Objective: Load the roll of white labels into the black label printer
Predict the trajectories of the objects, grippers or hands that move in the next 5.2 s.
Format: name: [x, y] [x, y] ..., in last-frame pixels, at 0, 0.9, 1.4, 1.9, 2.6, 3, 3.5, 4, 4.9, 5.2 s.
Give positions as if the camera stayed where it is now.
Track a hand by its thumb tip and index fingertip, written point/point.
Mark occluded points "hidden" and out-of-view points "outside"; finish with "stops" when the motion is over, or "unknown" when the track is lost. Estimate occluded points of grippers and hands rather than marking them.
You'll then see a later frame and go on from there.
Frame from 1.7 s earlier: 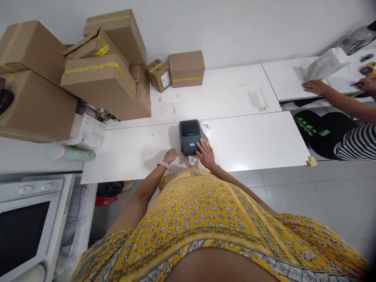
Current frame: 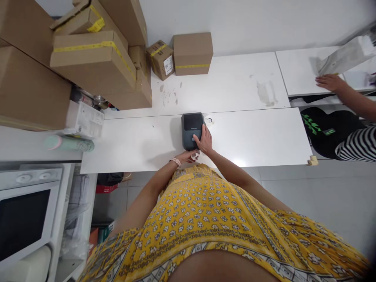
black label printer: [193, 131] [192, 131] [191, 131] [193, 129] [193, 123] [192, 121] [192, 124] stops
small white label roll: hidden hidden hidden hidden [192, 131] [192, 132] [224, 138] [266, 150] [220, 131] [216, 131]
left hand: [198, 151]/[197, 157] [187, 159]/[187, 159] [181, 131]/[183, 132] [177, 123]/[183, 124] [187, 132]/[182, 132] [186, 134]/[184, 133] [185, 134]/[184, 133] [183, 133]/[182, 133] stops

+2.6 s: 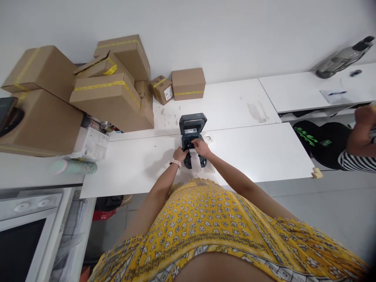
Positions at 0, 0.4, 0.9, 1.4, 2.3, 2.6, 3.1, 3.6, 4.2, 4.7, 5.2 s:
small white label roll: [193, 150] [192, 150] [223, 157] [266, 166] [218, 149] [215, 149] hidden hidden [214, 150] stops
large white label roll: [208, 139] [208, 139] [208, 139] [208, 139] [208, 139] [208, 139] [207, 139] [197, 138] [192, 146] stops
right hand: [195, 143]/[192, 140] [191, 151]/[190, 150] [226, 160]/[219, 151] [258, 151]/[258, 153] [218, 153]/[215, 149] [218, 150]/[214, 145] [206, 144]/[208, 136] [197, 143]/[196, 134] [191, 151]/[188, 143] [197, 124]/[197, 114] [197, 132]/[192, 125]

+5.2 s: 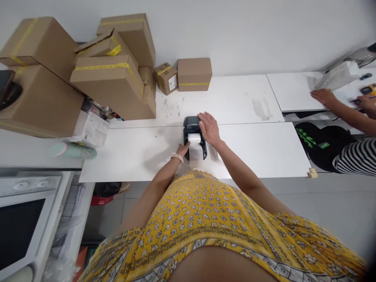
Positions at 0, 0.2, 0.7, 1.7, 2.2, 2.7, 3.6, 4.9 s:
left hand: [191, 144]/[183, 146] [195, 153]/[187, 150] [178, 148]/[177, 147] [205, 156]/[210, 146] [166, 154]/[159, 145] [167, 163]/[167, 164] [201, 164]/[198, 167] [180, 128]/[187, 133]
right hand: [201, 123]/[196, 115] [201, 140]/[197, 134] [197, 159]/[197, 148] [194, 163]/[195, 150] [196, 149]/[205, 138] [194, 148]/[207, 133] [195, 149]/[206, 134] unknown

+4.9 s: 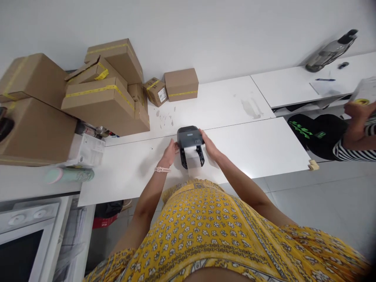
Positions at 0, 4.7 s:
left hand: [173, 139]/[182, 142] [184, 153]/[182, 155]

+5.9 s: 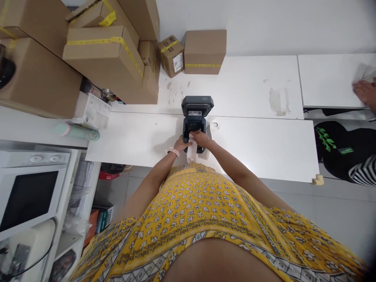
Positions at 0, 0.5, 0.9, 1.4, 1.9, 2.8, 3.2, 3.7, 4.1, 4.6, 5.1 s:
left hand: [192, 144]/[186, 137] [193, 151]/[197, 144] [197, 157]/[197, 145] [199, 158]/[197, 145] [198, 158]/[198, 145] [198, 158]/[197, 145] [199, 158]/[197, 145] [199, 158]/[198, 145] [199, 158]/[198, 145] [198, 158]/[197, 145] [197, 161]/[199, 151]
right hand: [194, 139]/[190, 134] [194, 137]/[192, 134] [195, 134]/[188, 128] [191, 132]/[187, 128] [192, 130]/[191, 127] [189, 131]/[188, 126] [188, 134]/[179, 127] [188, 135]/[187, 133] [188, 136]/[187, 133] [188, 135]/[186, 132] [196, 95]/[191, 88]

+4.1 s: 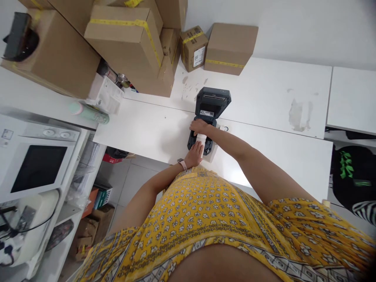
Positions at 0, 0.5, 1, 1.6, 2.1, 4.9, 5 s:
black label printer: [206, 119] [206, 119] [204, 123] [203, 134] [203, 135] [205, 123] [205, 123]
left hand: [202, 159]/[203, 146] [201, 158]/[203, 146] [200, 161]/[203, 152] [199, 171]/[205, 167] [190, 153]/[189, 153] [193, 123]/[192, 120] [193, 128]/[191, 125]
right hand: [196, 134]/[194, 131] [195, 134]/[193, 130] [212, 94]/[208, 86] [202, 152]/[198, 143] [201, 153]/[199, 143] [223, 99]/[235, 90] [222, 99]/[235, 89]

